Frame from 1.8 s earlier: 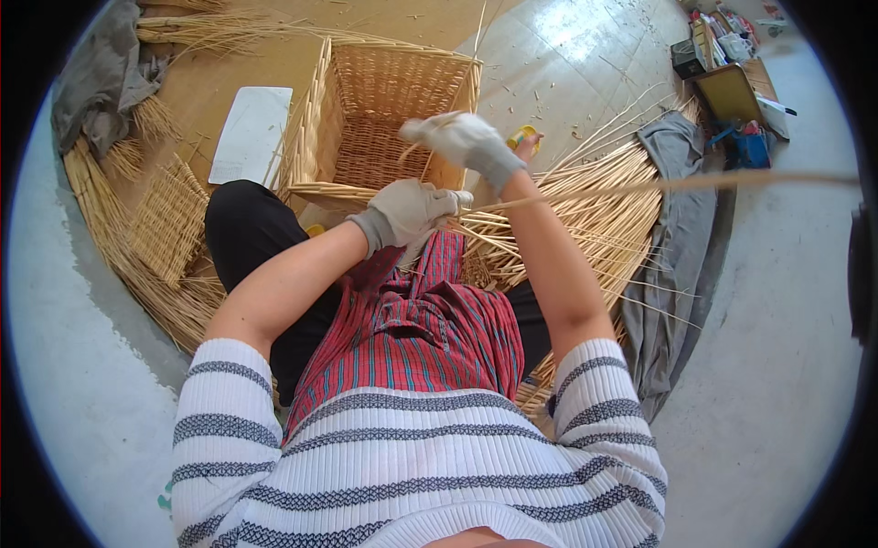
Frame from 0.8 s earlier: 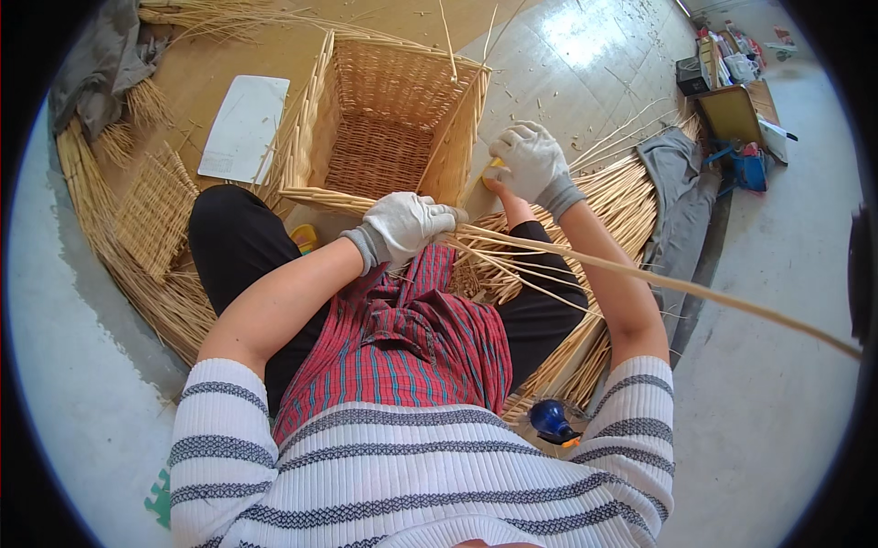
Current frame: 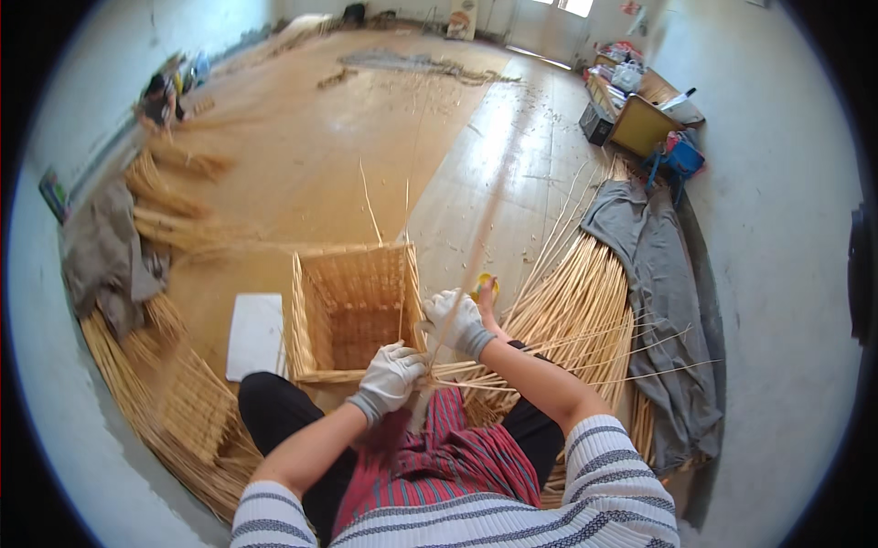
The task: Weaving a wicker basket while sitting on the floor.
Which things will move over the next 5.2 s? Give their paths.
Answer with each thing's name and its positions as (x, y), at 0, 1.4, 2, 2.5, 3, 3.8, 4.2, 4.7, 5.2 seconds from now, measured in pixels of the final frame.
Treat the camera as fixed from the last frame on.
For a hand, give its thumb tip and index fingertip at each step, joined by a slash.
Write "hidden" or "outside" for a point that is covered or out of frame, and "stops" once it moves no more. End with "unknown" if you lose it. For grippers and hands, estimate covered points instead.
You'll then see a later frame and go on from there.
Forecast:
square wicker basket: (354, 315) (351, 307) (365, 306) (382, 309) (378, 312) (366, 324) (364, 325) (363, 320) (364, 314)
long thick wicker rod: (487, 219) (186, 304) (211, 380) (230, 419) (286, 460) (225, 398) (237, 321) (254, 390) (311, 471)
left hand: (417, 376)/(421, 366) (364, 339)/(367, 347) (364, 335)/(367, 346) (383, 357)/(385, 353) (423, 370)/(427, 354) (396, 378)/(410, 368) (414, 380)/(411, 366) (417, 378)/(411, 371) (421, 379)/(418, 364)
right hand: (423, 325)/(436, 313) (409, 326)/(405, 320) (410, 330)/(406, 329) (434, 337)/(429, 331) (443, 320)/(437, 312) (446, 353)/(453, 358) (464, 362)/(459, 378) (474, 383)/(463, 392) (406, 324)/(417, 331)

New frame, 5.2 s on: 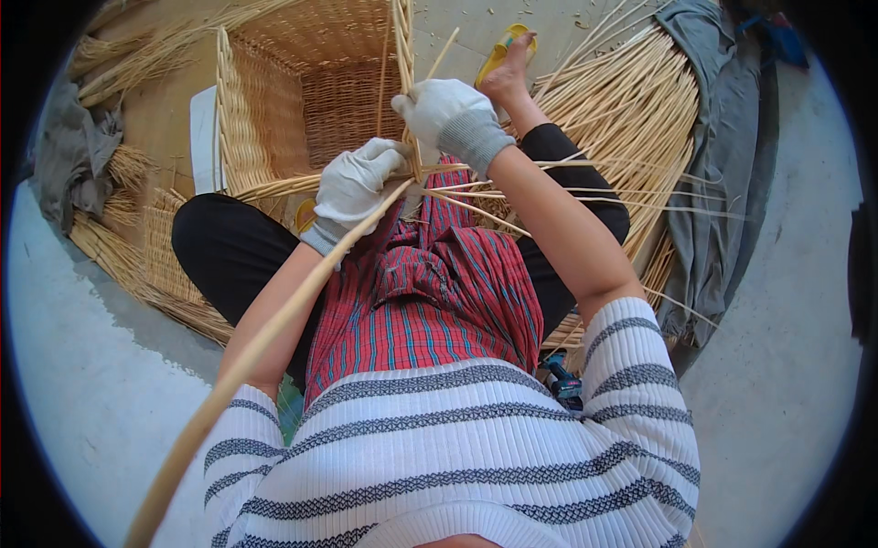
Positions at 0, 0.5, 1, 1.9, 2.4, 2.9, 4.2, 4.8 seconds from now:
square wicker basket: (322, 96) (318, 89) (316, 91) (310, 88) (313, 86) (308, 69) (318, 82) (323, 79)
long thick wicker rod: (281, 322) (312, 335) (317, 333) (234, 319) stops
left hand: (412, 184)/(409, 161) (420, 196)/(418, 143) (423, 192)/(417, 149) (417, 98)/(411, 98) (413, 86)/(414, 95) (413, 116)/(409, 88) (381, 99)/(382, 102) (392, 99)/(390, 94)
right hand: (392, 100)/(411, 107) (415, 89)/(406, 63) (440, 93)/(454, 70) (444, 74)/(440, 69) (455, 160)/(444, 131) (308, 115)/(291, 109) (390, 110)/(396, 87) (398, 116)/(402, 81)

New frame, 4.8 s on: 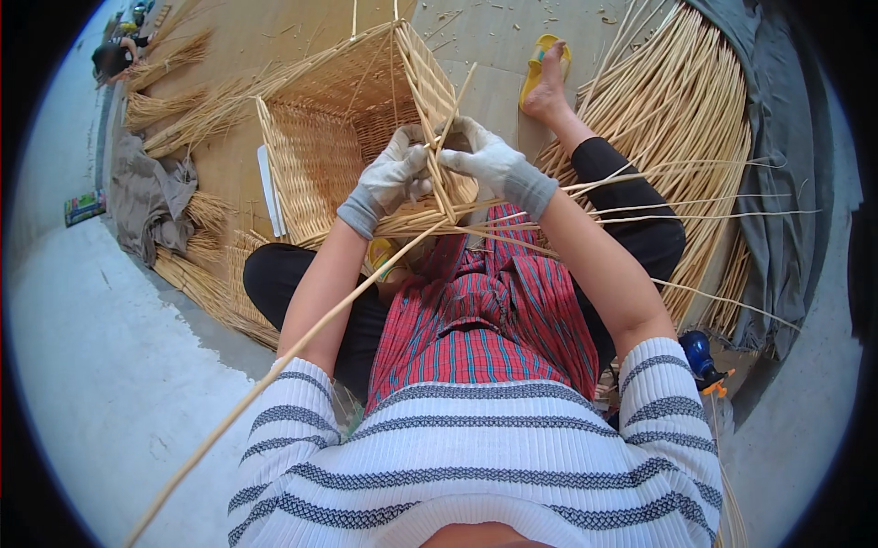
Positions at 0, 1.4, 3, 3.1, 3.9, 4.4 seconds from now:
square wicker basket: (361, 130) (360, 143) (371, 169) (368, 165) (366, 136) (367, 134)
long thick wicker rod: (295, 351) (225, 281) hidden hidden hidden hidden
left hand: (425, 142)/(427, 135) (429, 210)/(425, 187) (444, 210)/(445, 201) (447, 208)/(446, 199) (471, 173)/(454, 152) (479, 172)/(447, 125)
right hand: (439, 155)/(439, 119) (446, 188)/(464, 160) (447, 191)/(459, 160) (451, 189)/(465, 157) outside (437, 34)/(441, 28)

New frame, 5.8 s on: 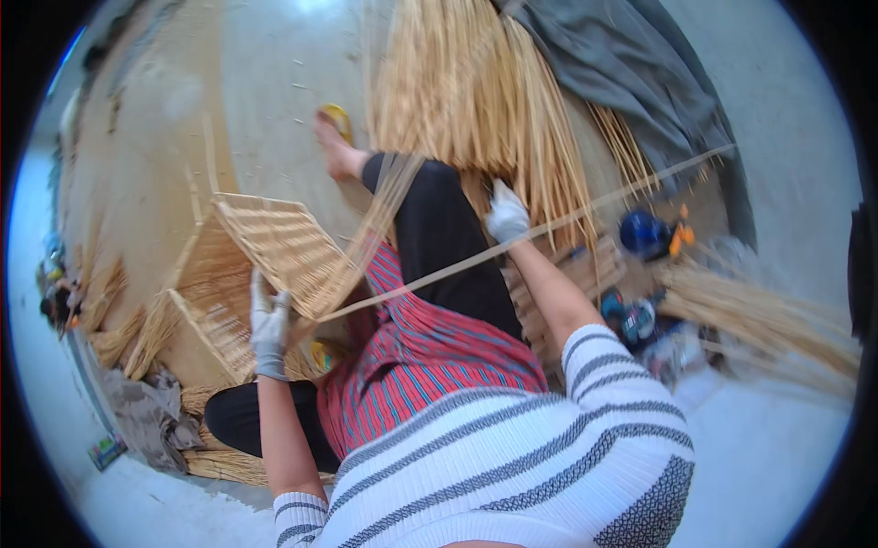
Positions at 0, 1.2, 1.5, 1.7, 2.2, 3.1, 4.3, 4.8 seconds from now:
square wicker basket: (254, 277) (246, 307) (240, 304) (240, 303) (245, 306) (245, 312) (245, 299) (242, 295)
red-handled pruning shears: (491, 185) (381, 219) (280, 189) (277, 193) (278, 195) (377, 142) stops
left hand: (284, 291)/(258, 264) (324, 278)/(287, 259) (323, 285)/(289, 262) (319, 296)/(289, 263) (275, 239)/(230, 195) (275, 235)/(222, 229) (281, 296)/(285, 275) (290, 272)/(291, 261)
right hand: (490, 207)/(497, 184) (365, 266)/(371, 223) (283, 208)/(286, 184) (282, 211)/(288, 188) (280, 207)/(281, 186) (301, 300)/(289, 275) (315, 357)/(289, 326) (305, 346)/(287, 323)

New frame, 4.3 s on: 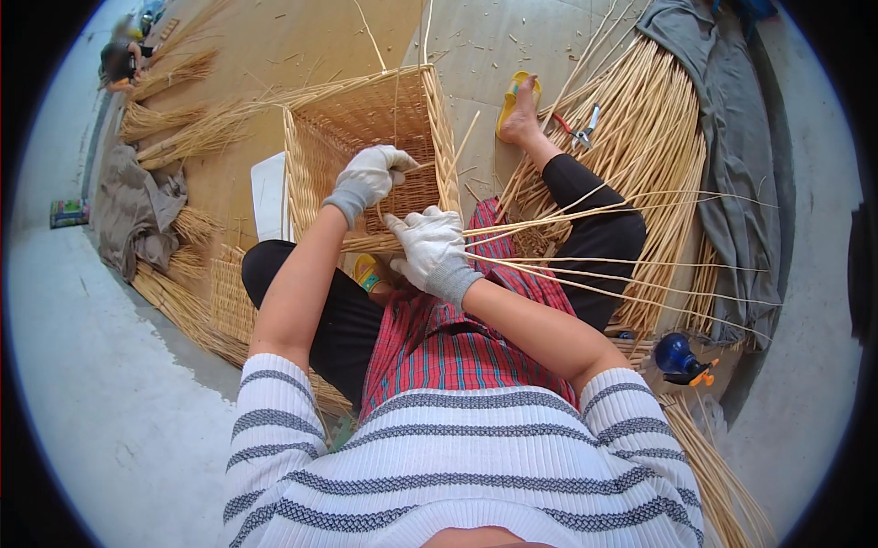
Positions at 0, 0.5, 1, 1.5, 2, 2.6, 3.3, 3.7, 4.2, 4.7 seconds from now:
square wicker basket: (368, 158) (372, 152) (368, 169) (371, 171) (372, 176) (383, 188) (382, 178) (381, 183) (381, 185) (378, 176)
left hand: (394, 182)/(414, 167) (430, 168)/(433, 159) (451, 116)/(414, 96) (426, 223)/(421, 204) (458, 250)/(427, 200) (461, 265)/(431, 263) (483, 219)/(446, 166) (472, 205)/(449, 173) (467, 202)/(449, 175) (478, 181)/(468, 183)
right hand: (399, 263)/(395, 215) (399, 246)/(398, 212) (494, 125)/(491, 115) (491, 196)/(489, 183) (509, 278)/(517, 277) (466, 194)/(448, 183) (483, 196)/(470, 179) (470, 181)/(461, 154) (488, 182)/(510, 169) (514, 177)/(497, 164)

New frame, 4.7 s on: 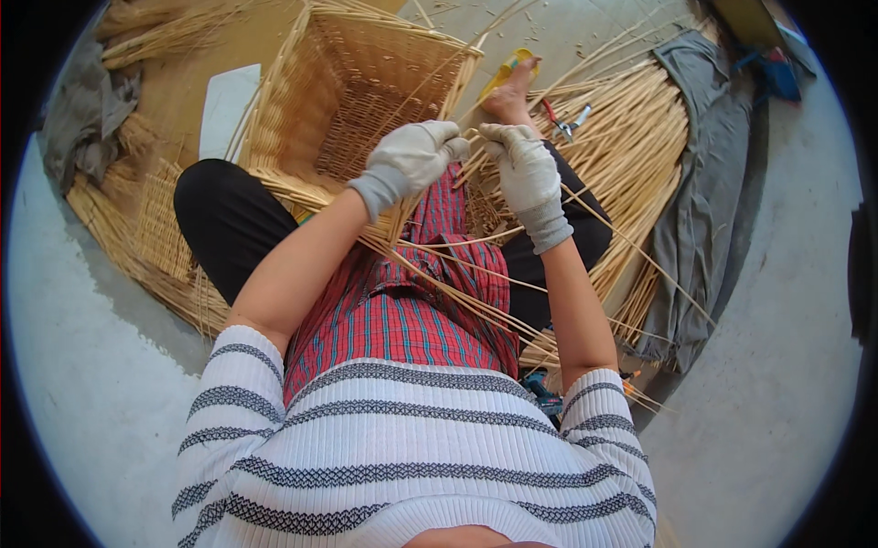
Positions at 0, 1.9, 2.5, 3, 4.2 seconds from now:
square wicker basket: (357, 110) (362, 95) (351, 109) (371, 93) (354, 111)
left hand: (463, 144)/(450, 142) (448, 146)/(440, 137) (449, 160)/(438, 152) (454, 140)/(453, 133) (454, 163)/(442, 165)
right hand: (502, 151)/(489, 132) (483, 3)/outside (524, 68)/(511, 67) (719, 197)/(749, 139) (464, 158)/(464, 158)

